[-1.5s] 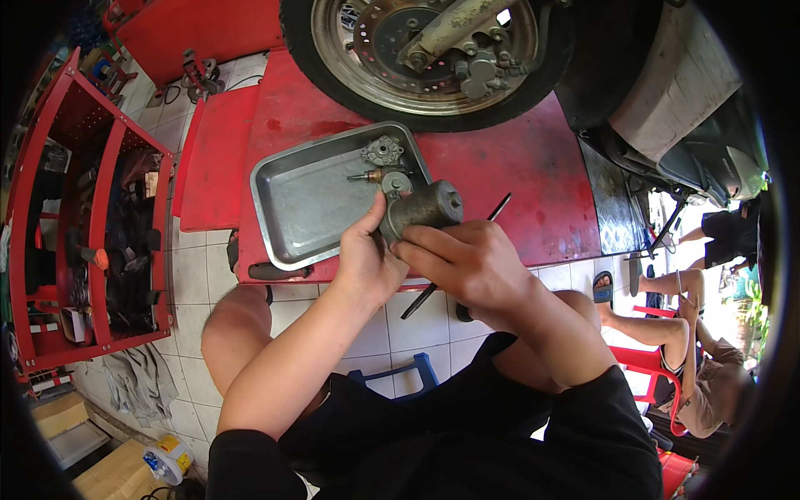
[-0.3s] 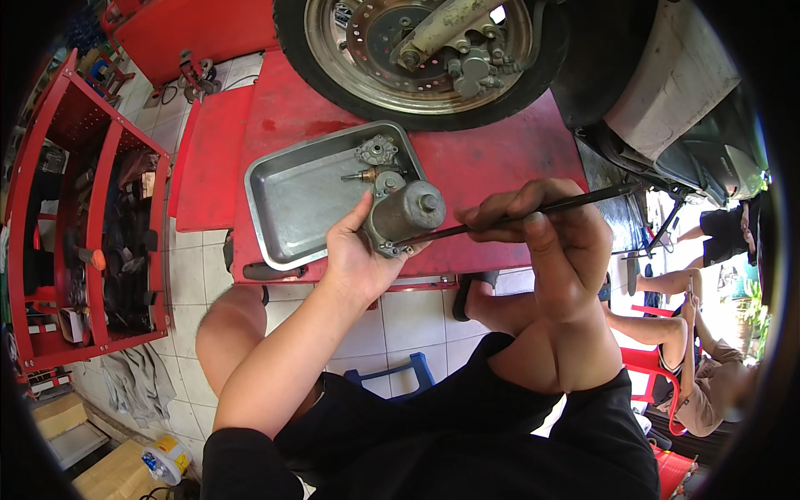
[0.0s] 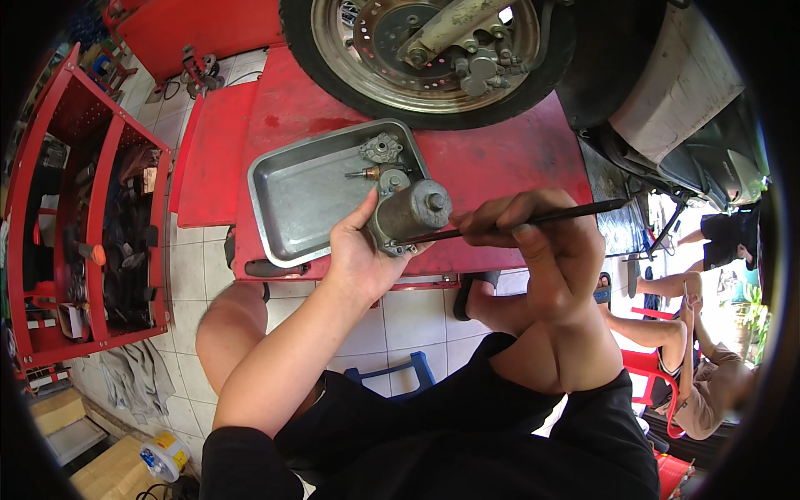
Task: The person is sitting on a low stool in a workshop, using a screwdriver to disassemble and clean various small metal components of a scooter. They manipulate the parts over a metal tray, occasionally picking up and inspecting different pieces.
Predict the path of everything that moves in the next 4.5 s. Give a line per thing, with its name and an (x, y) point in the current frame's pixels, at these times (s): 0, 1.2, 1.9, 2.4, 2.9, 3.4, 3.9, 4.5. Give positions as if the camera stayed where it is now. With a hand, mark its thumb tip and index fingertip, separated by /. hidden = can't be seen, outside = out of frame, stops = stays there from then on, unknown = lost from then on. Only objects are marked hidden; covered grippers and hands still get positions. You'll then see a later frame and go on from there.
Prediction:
long black screwdriver shaft: (519, 221) (511, 218) (505, 220) (505, 195) (512, 207) (509, 208) (501, 206) (502, 214)
right hand: (517, 224)/(499, 217) (497, 220)/(506, 168) (505, 224)/(523, 149) (526, 193)/(529, 135) (500, 219)/(505, 165) (481, 218)/(500, 160) (476, 222)/(505, 135) (461, 230)/(492, 136)

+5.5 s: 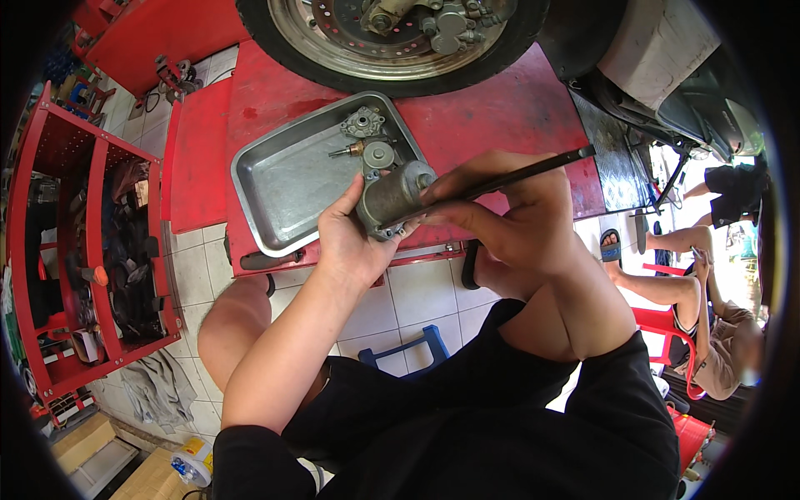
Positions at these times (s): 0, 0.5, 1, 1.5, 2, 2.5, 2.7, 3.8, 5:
long black screwdriver shaft: (490, 186) (494, 215) (493, 223) (493, 222) (492, 221) (490, 221) (490, 221) (504, 270) (489, 278)
right hand: (462, 218)/(441, 201) (470, 229)/(438, 219) (465, 231)/(436, 221) unknown

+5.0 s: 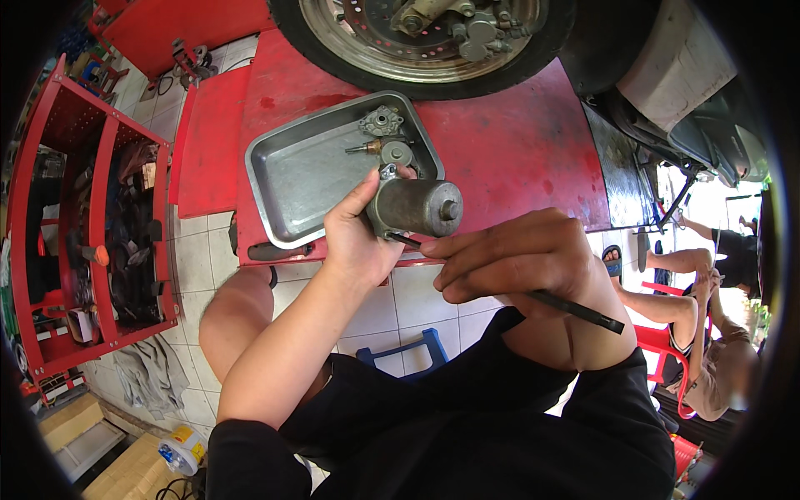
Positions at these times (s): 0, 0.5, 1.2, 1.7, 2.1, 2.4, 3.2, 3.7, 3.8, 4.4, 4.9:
assembled grey starter motor: (415, 206) (414, 205) (412, 195) (384, 191) (421, 175) (432, 154) (435, 138) (418, 144) (412, 154) (426, 153) (535, 160)
long black screwdriver shaft: (508, 282) (509, 279) (594, 241) (490, 170) (491, 168) (493, 171) (477, 197) (472, 191) (458, 206) (452, 223) (468, 185)
left hand: (370, 169)/(398, 161) (372, 168)/(397, 162) (365, 157)/(400, 154) (331, 149)/(380, 141) (336, 140)/(402, 137) (326, 127)/(384, 122) (358, 138)/(400, 133) (415, 164)/(429, 156) (410, 159)/(426, 148) (396, 155)/(404, 156) (284, 139)/(275, 148)
right hand: (481, 298)/(464, 283) (465, 287)/(455, 275) (552, 264)/(518, 227) (449, 210)/(463, 154) (445, 170)/(454, 174) (477, 128)/(456, 150) (478, 125)/(459, 137) (465, 145)/(446, 160) (460, 152)/(438, 160) (454, 158)/(428, 175) (475, 111)/(410, 150)

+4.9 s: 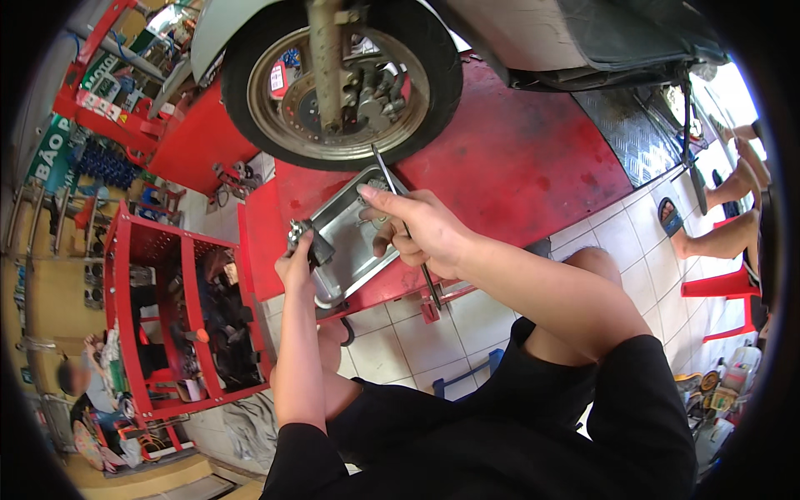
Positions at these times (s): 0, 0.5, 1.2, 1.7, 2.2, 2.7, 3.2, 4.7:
assembled grey starter motor: (311, 242) (318, 250) (318, 257) (321, 258) stops
long black screwdriver shaft: (408, 231) (447, 173) (446, 185) (456, 165) (495, 135) (484, 132) (490, 134) (381, 209)
cylindrical motor housing: (386, 218) (386, 218) (386, 218) (386, 218) (386, 218) hidden hidden (252, 276)
left hand: (310, 230)/(309, 238) (320, 243)/(299, 257) (322, 251)/(300, 260) (323, 248)/(304, 261) (341, 237)/(314, 220) (371, 214)/(365, 206) (370, 217)/(364, 212) (299, 258)/(275, 243)
right hand: (370, 185)/(366, 220) (408, 135)/(395, 160) (420, 194)/(377, 191) (431, 178)/(389, 173) (469, 128)/(428, 125) (461, 120)/(423, 122) (460, 92)/(435, 121) (375, 222)/(374, 212)

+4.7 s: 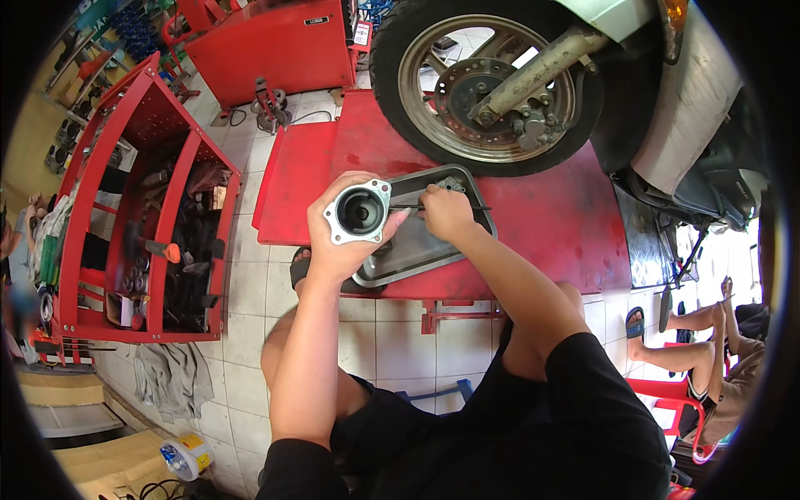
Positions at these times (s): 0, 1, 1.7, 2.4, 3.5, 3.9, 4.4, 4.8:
long black screwdriver shaft: (438, 207) (573, 253) (546, 284) (528, 306) (487, 250) (476, 236) (482, 211) (487, 189)
cylindrical motor housing: (359, 211) (468, 270) (480, 275) (470, 286) (473, 255) (448, 238) (449, 240) (407, 237)
motor armature with shaft: hidden (528, 252) (516, 266) (486, 281) (409, 220) (359, 200) (367, 204) (374, 208)
left hand: (403, 217)/(382, 187) (497, 284)/(491, 260) (513, 296)/(509, 271) (496, 304)/(497, 268) (433, 231)/(423, 215) (385, 198)/(381, 196) (399, 206)/(395, 206) (411, 212)/(400, 206)
right hand: (427, 217)/(428, 207) (549, 236)/(552, 223) (518, 259)/(525, 244) (499, 299)/(505, 284) (491, 222)/(500, 202) (461, 228)/(456, 249) (446, 246)/(456, 241) (463, 209)/(485, 207)

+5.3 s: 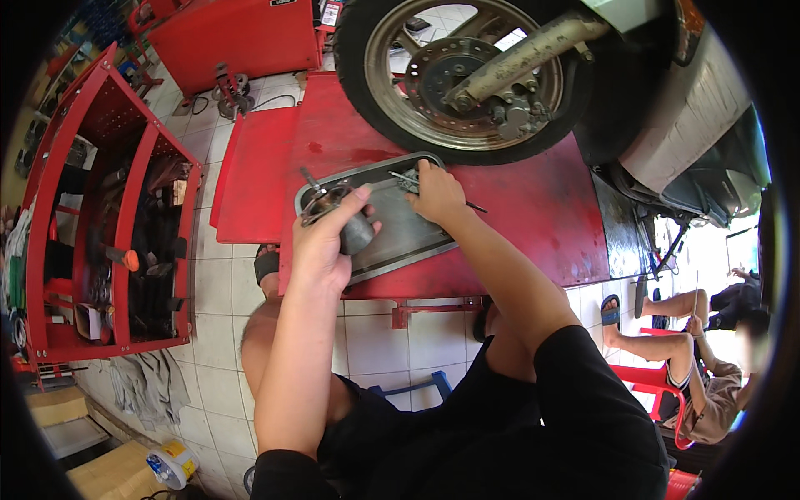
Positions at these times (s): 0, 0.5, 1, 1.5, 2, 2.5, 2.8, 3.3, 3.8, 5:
long black screwdriver shaft: (438, 191) (487, 197) (529, 235) (522, 244) (514, 231) (502, 224) (498, 229) (510, 235) (519, 261) (526, 322)
cylindrical motor housing: (349, 226) (385, 213) (432, 252) (434, 253) (433, 256) (437, 261) (439, 265) (434, 263) (439, 272) (435, 311)
motor armature with shaft: (321, 195) (389, 194) (446, 242) (452, 242) (451, 246) hidden hidden hidden hidden hidden
grey motor end cap: (408, 181) (448, 186) (502, 222) (493, 218) (474, 233) (465, 248) (462, 255) (463, 254) (472, 267) (470, 323)
left hand: (363, 192)/(354, 190) (412, 217)/(389, 197) (448, 270)/(423, 234) (454, 274)/(431, 234) (449, 272)/(430, 236) (457, 276)/(439, 240) (462, 278)/(442, 244) (455, 279)/(441, 240) (458, 292)/(447, 249) (444, 355)/(464, 292)
right hand: (412, 196)/(424, 175) (466, 187)/(450, 174) (522, 219)/(494, 205) (510, 209)/(495, 212) (485, 246)/(472, 210) (472, 278)/(468, 225) (469, 284)/(466, 228) (470, 285)/(466, 228) (486, 288)/(473, 234) (499, 320)/(478, 312)

